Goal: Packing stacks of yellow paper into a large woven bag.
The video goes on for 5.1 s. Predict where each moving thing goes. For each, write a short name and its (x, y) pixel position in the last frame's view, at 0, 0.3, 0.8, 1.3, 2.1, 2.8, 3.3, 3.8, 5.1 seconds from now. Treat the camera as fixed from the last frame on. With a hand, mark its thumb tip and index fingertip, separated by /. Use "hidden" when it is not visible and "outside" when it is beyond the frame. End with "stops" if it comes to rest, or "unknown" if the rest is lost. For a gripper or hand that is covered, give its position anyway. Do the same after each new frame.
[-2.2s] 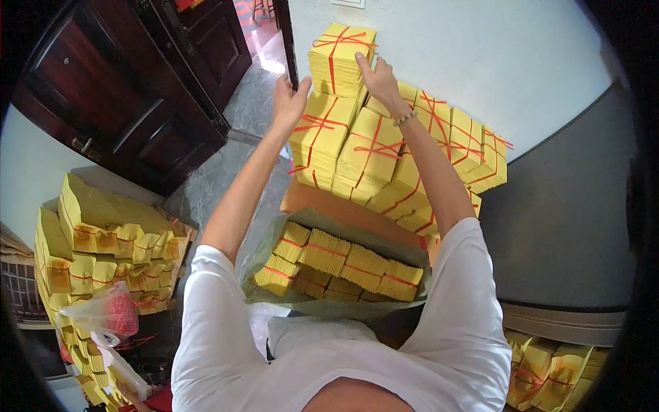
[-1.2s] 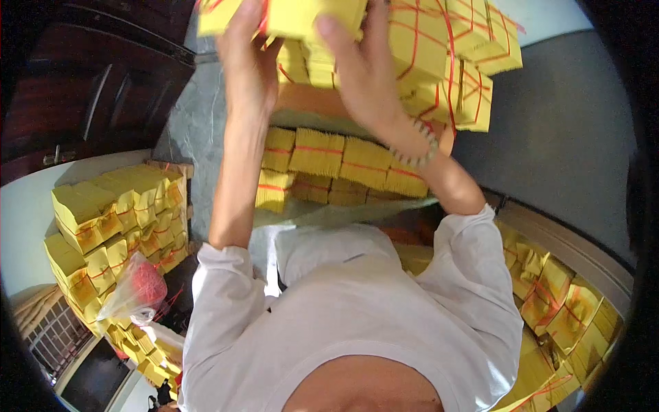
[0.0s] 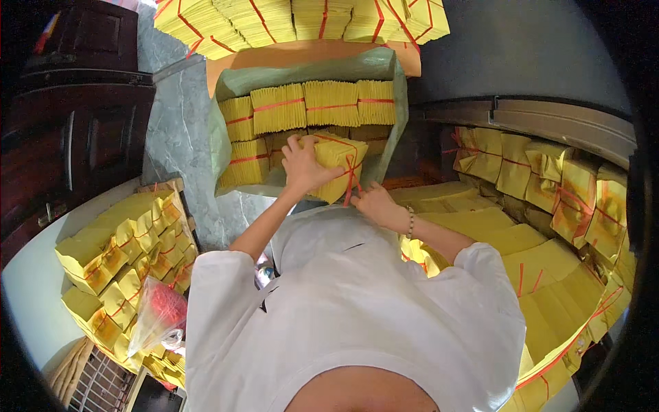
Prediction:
yellow paper bundle tied with red ribbon: (335, 167) (345, 155) (356, 151) (371, 151) (383, 152) stops
yellow paper bundle tied with red ribbon: (322, 15) (322, 15) (322, 15) (322, 15) (322, 15) (322, 15) (322, 15) outside (316, 134)
large green woven bag: (309, 126) (309, 128) (311, 129) (312, 140) (316, 137) (322, 136) (314, 130) stops
left hand: (338, 170)/(314, 140) (362, 159)/(332, 133) (338, 141)/(321, 137) (359, 146)/(358, 144) (376, 147)/(359, 135) (381, 143)/(359, 133) (348, 114)/(332, 106) outside/(305, 7) (322, 163)/(242, 153)
right hand: (366, 207)/(359, 201) (371, 208)/(363, 202) (392, 160)/(399, 152) (406, 172)/(405, 161) (419, 134)/(422, 125) (415, 140)/(432, 157) (415, 56)/(414, 52) outside (351, 155)/(339, 142)

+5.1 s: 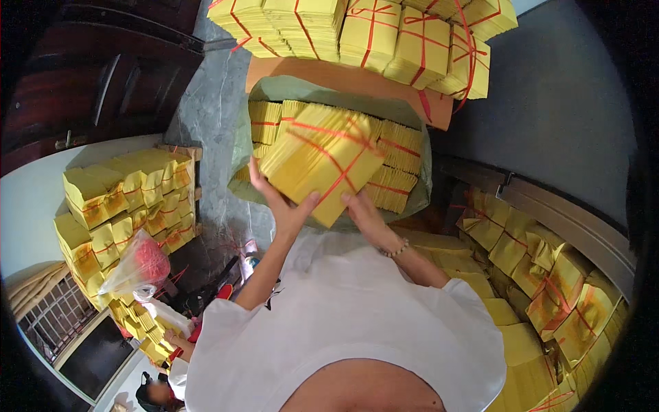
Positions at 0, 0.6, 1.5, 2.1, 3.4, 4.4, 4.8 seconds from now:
yellow paper bundle tied with red ribbon: (321, 165) (310, 181) (305, 170) (301, 168) stops
yellow paper bundle tied with red ribbon: (304, 15) (304, 15) (304, 15) (304, 15) (328, 3) (313, 184) (340, 209)
left hand: (318, 193)/(253, 161) (319, 183)/(274, 160) (326, 170)/(284, 146) (319, 185)/(290, 153) (325, 32)/(292, 43) (266, 165)/(292, 157) (316, 184)/(334, 181)
right hand: (350, 191)/(345, 175) (335, 186)/(327, 191) (330, 166)/(320, 170) (324, 156)/(309, 161) (355, 25)/(368, 18) (392, 158)/(389, 146) (378, 200)/(385, 170)

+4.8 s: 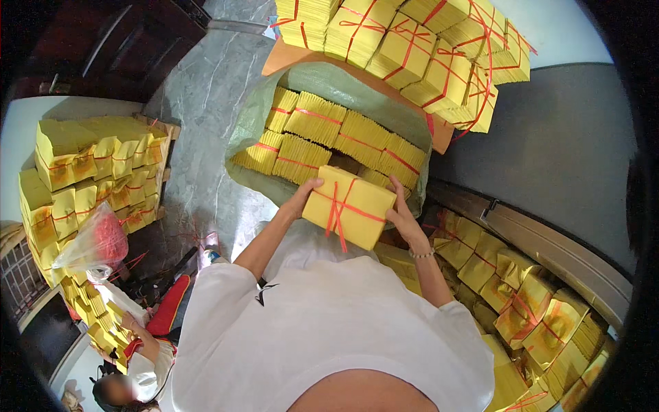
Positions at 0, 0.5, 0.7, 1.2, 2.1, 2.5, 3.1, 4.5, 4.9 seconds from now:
yellow paper bundle tied with red ribbon: (348, 207) (349, 192) (352, 192) (358, 193) (366, 196) (367, 193) (357, 193) (346, 184) (344, 183)
left hand: (319, 179)/(334, 181) (331, 167)/(334, 169) (332, 165)/(326, 164) (337, 160)/(325, 160) (338, 172)/(327, 170) (341, 168)/(331, 167) (335, 160)/(337, 168) (336, 149)/(338, 160) (339, 159)/(313, 165)
right hand: (386, 204)/(390, 178) (377, 191)/(382, 180) (373, 189)/(383, 180) (372, 185)/(387, 179) (336, 163)/(346, 154) (341, 157)/(346, 153) (394, 187)/(386, 186) (364, 181)/(372, 180) (360, 181)/(371, 178)

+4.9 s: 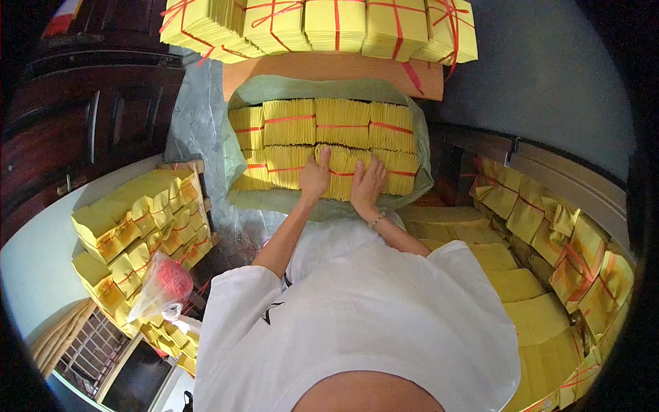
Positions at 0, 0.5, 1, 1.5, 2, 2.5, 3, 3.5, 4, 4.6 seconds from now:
left hand: (328, 150)/(312, 162) (321, 154)/(320, 157) (329, 159)/(323, 163) (330, 165)/(315, 152) (333, 165)/(321, 145) (313, 173)/(298, 155) (331, 190)/(292, 159) (324, 190)/(298, 159) (315, 192)/(318, 169) (329, 191)/(321, 170)
right hand: (358, 164)/(371, 155) (362, 161)/(375, 153) (362, 160)/(377, 150) (355, 160)/(370, 148) (339, 167)/(334, 147) (347, 164)/(346, 141) (322, 171)/(321, 140) (324, 177)/(324, 145) (333, 195)/(317, 165) (336, 192)/(328, 143)

